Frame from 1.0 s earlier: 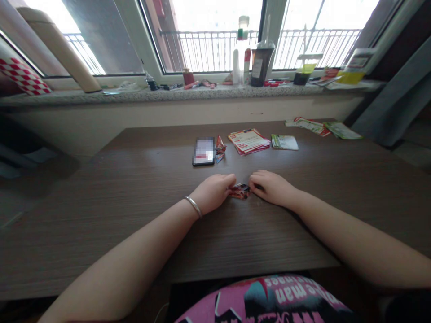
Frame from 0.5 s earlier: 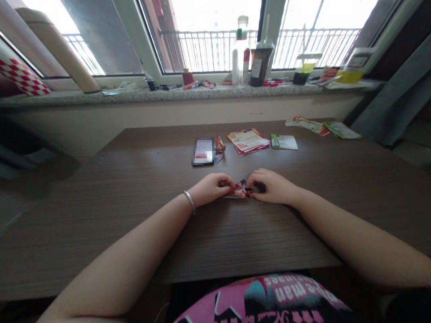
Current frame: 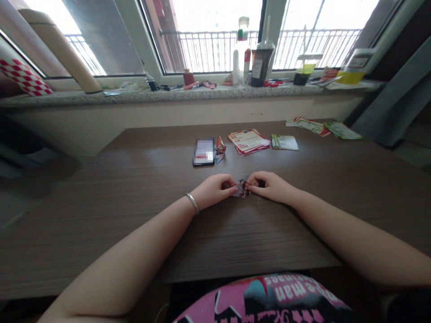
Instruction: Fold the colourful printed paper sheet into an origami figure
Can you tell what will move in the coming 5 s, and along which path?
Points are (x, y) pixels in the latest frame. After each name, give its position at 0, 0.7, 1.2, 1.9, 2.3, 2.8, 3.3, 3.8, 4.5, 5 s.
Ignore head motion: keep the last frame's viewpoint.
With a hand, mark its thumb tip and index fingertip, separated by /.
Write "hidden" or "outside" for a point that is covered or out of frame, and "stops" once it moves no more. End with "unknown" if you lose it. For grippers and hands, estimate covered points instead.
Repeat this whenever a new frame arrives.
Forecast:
left hand: (238, 190)/(233, 191) (233, 186)/(237, 187) (231, 190)/(239, 191) (227, 183)/(232, 187) (237, 189)/(234, 182) (236, 186)/(234, 180) (235, 185)/(234, 177) (234, 186)/(236, 183) (232, 186)/(238, 188) (234, 187)/(239, 189)
right hand: (248, 188)/(249, 189) (248, 187)/(248, 188) (253, 188)/(249, 191) (248, 189)/(244, 183) (246, 190)/(247, 188) (244, 185)/(246, 183) (244, 187)/(242, 176) (245, 188)/(243, 181) (247, 187)/(241, 187) (247, 188)/(240, 189)

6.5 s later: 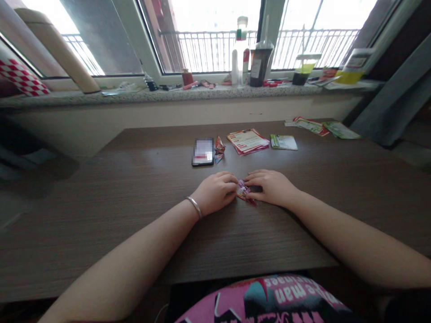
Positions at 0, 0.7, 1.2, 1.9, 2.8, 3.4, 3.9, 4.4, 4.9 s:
left hand: (237, 193)/(237, 193) (236, 195)/(232, 182) (238, 199)/(237, 185) (237, 185)/(236, 185) (235, 194)/(241, 193) (237, 195)/(241, 195) (234, 188)/(232, 186) (234, 189)/(234, 181) (235, 190)/(233, 179)
right hand: (246, 196)/(243, 187) (246, 193)/(241, 186) (245, 194)/(243, 188) (249, 186)/(246, 183) (248, 192)/(243, 191) (249, 188)/(248, 187) (245, 192)/(248, 192) stops

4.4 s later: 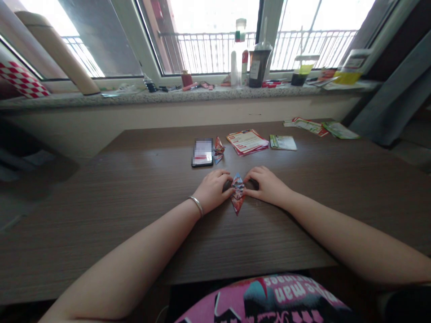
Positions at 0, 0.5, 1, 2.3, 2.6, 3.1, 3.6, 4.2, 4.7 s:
left hand: (234, 190)/(233, 182) (234, 190)/(233, 180) (234, 192)/(234, 188) (233, 192)/(235, 194) (229, 192)/(234, 194) (228, 193)/(232, 195) (235, 199)/(244, 192) (234, 192)/(229, 192) (236, 191)/(232, 190)
right hand: (243, 192)/(245, 185) (244, 190)/(242, 180) (244, 190)/(244, 187) (247, 191)/(240, 194) (248, 191)/(241, 194) (250, 193)/(244, 193) (249, 187)/(242, 180) (245, 192)/(241, 189) (243, 193)/(242, 191)

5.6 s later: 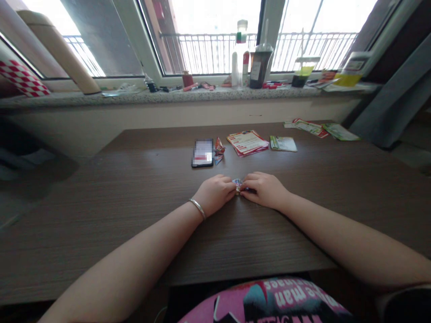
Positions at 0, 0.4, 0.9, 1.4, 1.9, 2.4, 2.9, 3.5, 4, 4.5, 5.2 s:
right hand: (242, 193)/(241, 191) (242, 191)/(242, 191) (242, 189)/(246, 192) (243, 188)/(248, 191) (243, 188)/(250, 190) (242, 187)/(251, 190) (242, 187)/(251, 189) (245, 189)/(250, 188) (247, 189)/(241, 192) (250, 190)/(247, 192) (252, 192)/(246, 193)

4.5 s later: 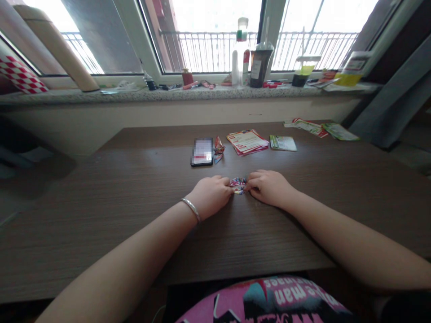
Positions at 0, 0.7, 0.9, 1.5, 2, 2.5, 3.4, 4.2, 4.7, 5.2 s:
left hand: (232, 195)/(230, 196) (231, 194)/(227, 196) (233, 195)/(233, 192) (233, 194)/(234, 192) (239, 194)/(241, 186) (237, 194)/(236, 189) (235, 191)/(231, 191) (235, 191)/(233, 192) (235, 193)/(237, 191) (235, 194)/(239, 190)
right hand: (250, 189)/(246, 192) (251, 191)/(246, 192) (251, 190)/(246, 191) (250, 190)/(245, 192) (247, 191)/(241, 191) (244, 195)/(241, 189) (241, 194)/(239, 189) (242, 189)/(243, 190) (243, 187)/(246, 189) (243, 185)/(249, 188)

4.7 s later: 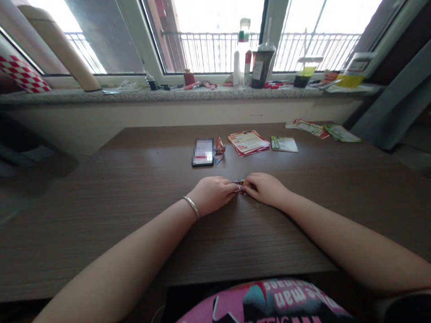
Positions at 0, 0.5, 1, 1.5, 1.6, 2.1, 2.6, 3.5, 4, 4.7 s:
left hand: (236, 194)/(238, 191) (235, 195)/(239, 191) (238, 196)/(239, 191) (237, 196)/(241, 189) (237, 196)/(242, 189) (237, 197)/(242, 191) (234, 196)/(239, 194) (236, 194)/(239, 179) (238, 200)/(241, 185) (236, 194)/(240, 166)

